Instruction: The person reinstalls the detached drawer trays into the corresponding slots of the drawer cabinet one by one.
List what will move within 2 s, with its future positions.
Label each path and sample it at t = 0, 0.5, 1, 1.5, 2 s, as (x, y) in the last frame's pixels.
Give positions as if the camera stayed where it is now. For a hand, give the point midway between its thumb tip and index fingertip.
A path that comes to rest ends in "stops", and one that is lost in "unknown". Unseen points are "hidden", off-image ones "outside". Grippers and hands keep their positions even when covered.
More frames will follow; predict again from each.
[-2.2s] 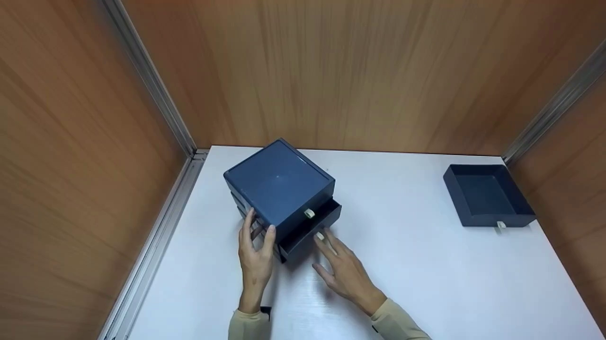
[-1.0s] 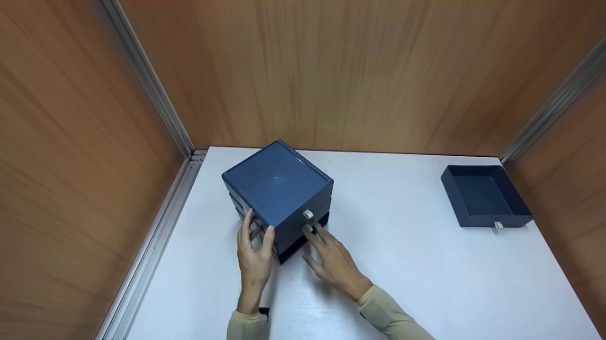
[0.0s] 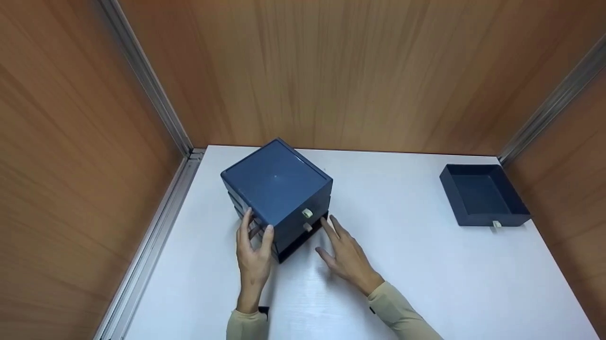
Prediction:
right hand: (316, 233) (339, 227) (367, 223) (395, 221) (422, 216)

